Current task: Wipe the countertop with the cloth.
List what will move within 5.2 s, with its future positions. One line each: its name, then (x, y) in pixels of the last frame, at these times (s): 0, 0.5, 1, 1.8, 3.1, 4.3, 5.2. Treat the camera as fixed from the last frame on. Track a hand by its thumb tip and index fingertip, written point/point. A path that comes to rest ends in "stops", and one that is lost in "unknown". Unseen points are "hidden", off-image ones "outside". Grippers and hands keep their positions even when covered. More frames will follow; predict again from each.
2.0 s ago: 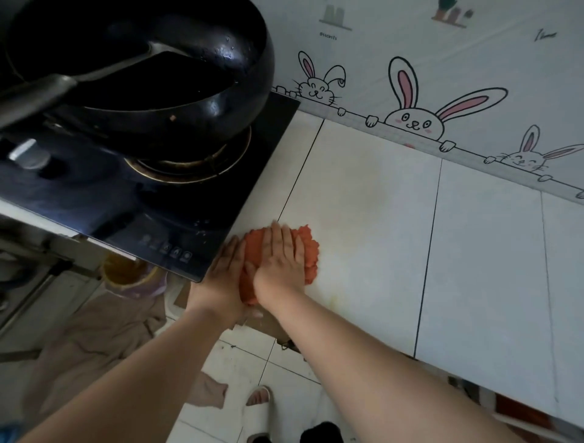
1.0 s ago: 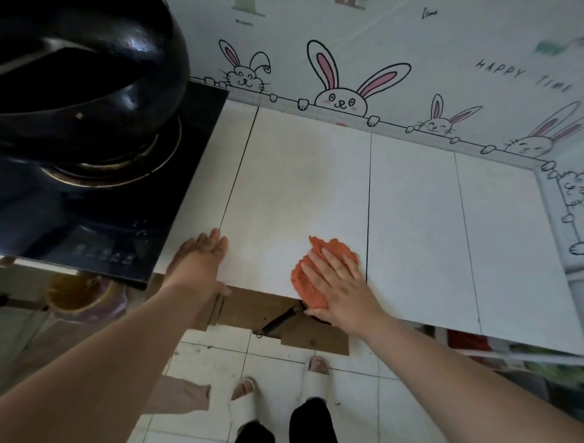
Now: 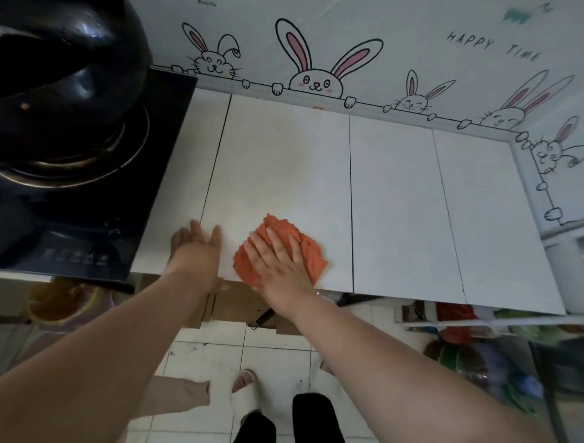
orange cloth: (279, 254) (337, 263) (389, 269) (406, 275) (472, 276) (507, 249) (463, 247)
left hand: (226, 278)/(215, 220) (280, 284)/(283, 234) (299, 284)/(303, 237) (354, 291)/(351, 241) (435, 296)/(432, 258) (474, 293)/(456, 247) (470, 292)/(443, 237)
right hand: (256, 280)/(247, 239) (325, 281)/(309, 247) (380, 295)/(376, 257) (399, 300)/(390, 265) (474, 300)/(468, 267) (508, 257)/(517, 235) (455, 270)/(443, 248)

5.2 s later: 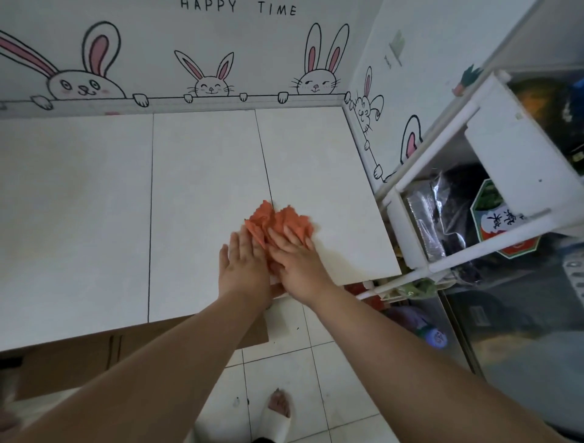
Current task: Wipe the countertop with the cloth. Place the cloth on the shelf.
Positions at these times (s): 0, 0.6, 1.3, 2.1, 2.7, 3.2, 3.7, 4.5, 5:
orange cloth: (278, 232) (251, 159) (159, 145) (141, 292) outside (33, 149) (322, 110) (545, 168) (521, 171)
left hand: (291, 280)/(254, 227) (201, 223)/(169, 192) (123, 226)/(86, 201) (53, 320)/(53, 270) outside outside (379, 118)/(358, 79) (523, 158)/(519, 142) (490, 66)/(467, 55)
right hand: (272, 259)/(259, 238) (240, 179)/(233, 160) (140, 166)/(137, 147) (144, 326)/(127, 299) outside (82, 102)/(84, 99) outside/(361, 15) outside (522, 152)/(553, 132)

